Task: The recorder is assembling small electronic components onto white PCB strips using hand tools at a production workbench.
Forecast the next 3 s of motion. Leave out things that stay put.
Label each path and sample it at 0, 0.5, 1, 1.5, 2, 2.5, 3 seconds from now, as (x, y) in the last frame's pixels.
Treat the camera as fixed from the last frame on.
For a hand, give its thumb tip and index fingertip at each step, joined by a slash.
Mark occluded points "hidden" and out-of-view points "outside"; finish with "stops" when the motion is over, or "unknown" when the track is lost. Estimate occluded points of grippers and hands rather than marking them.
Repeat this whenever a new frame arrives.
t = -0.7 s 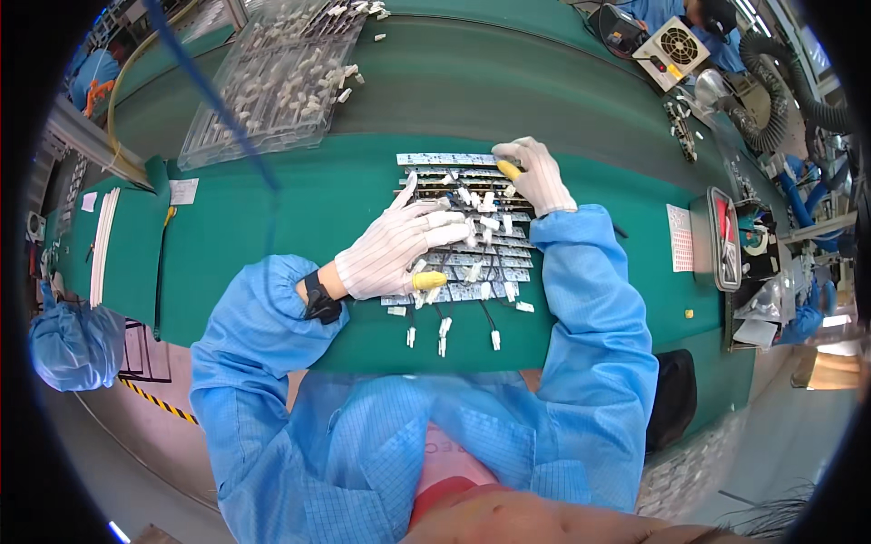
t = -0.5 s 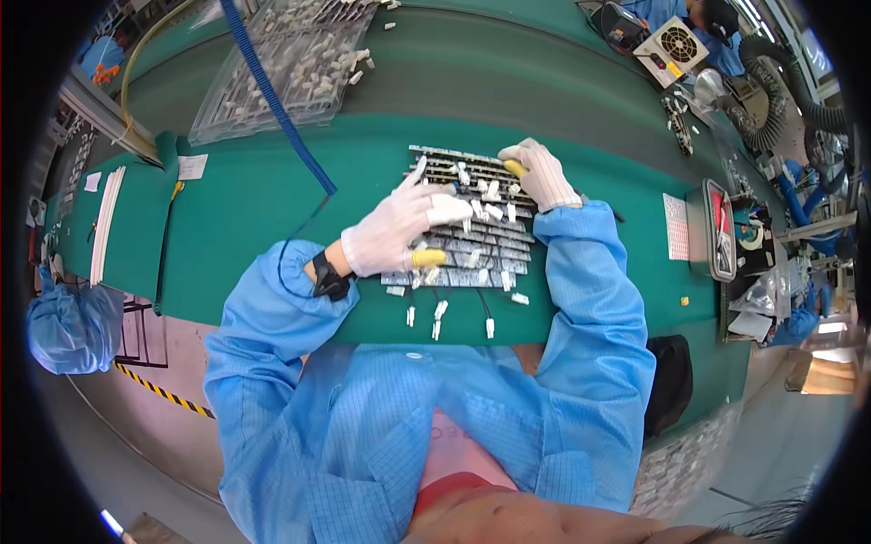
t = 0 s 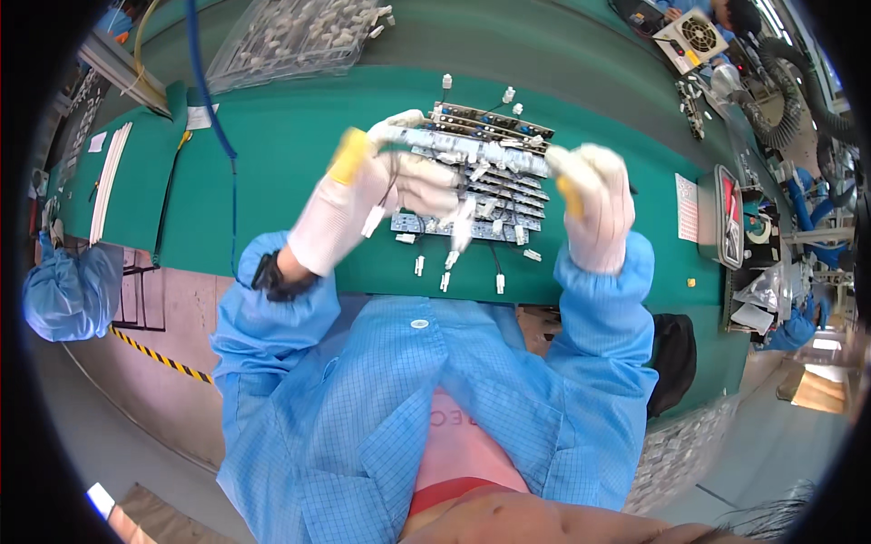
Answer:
white LED PCB strip with wired connectors: (474, 148) (496, 167) (495, 156) (483, 156) (459, 154) stops
left hand: (362, 129)/(421, 113) (422, 186)/(419, 139) (413, 175)/(407, 134) (385, 162)/(390, 130) (350, 155)/(358, 117) (352, 144)/(348, 107) (351, 140)/(346, 109)
right hand: (566, 171)/(560, 152) (575, 173)/(570, 155) (595, 162)/(585, 147) (587, 171)/(579, 153) (564, 175)/(559, 156) (559, 183)/(556, 154) (560, 181)/(554, 144)

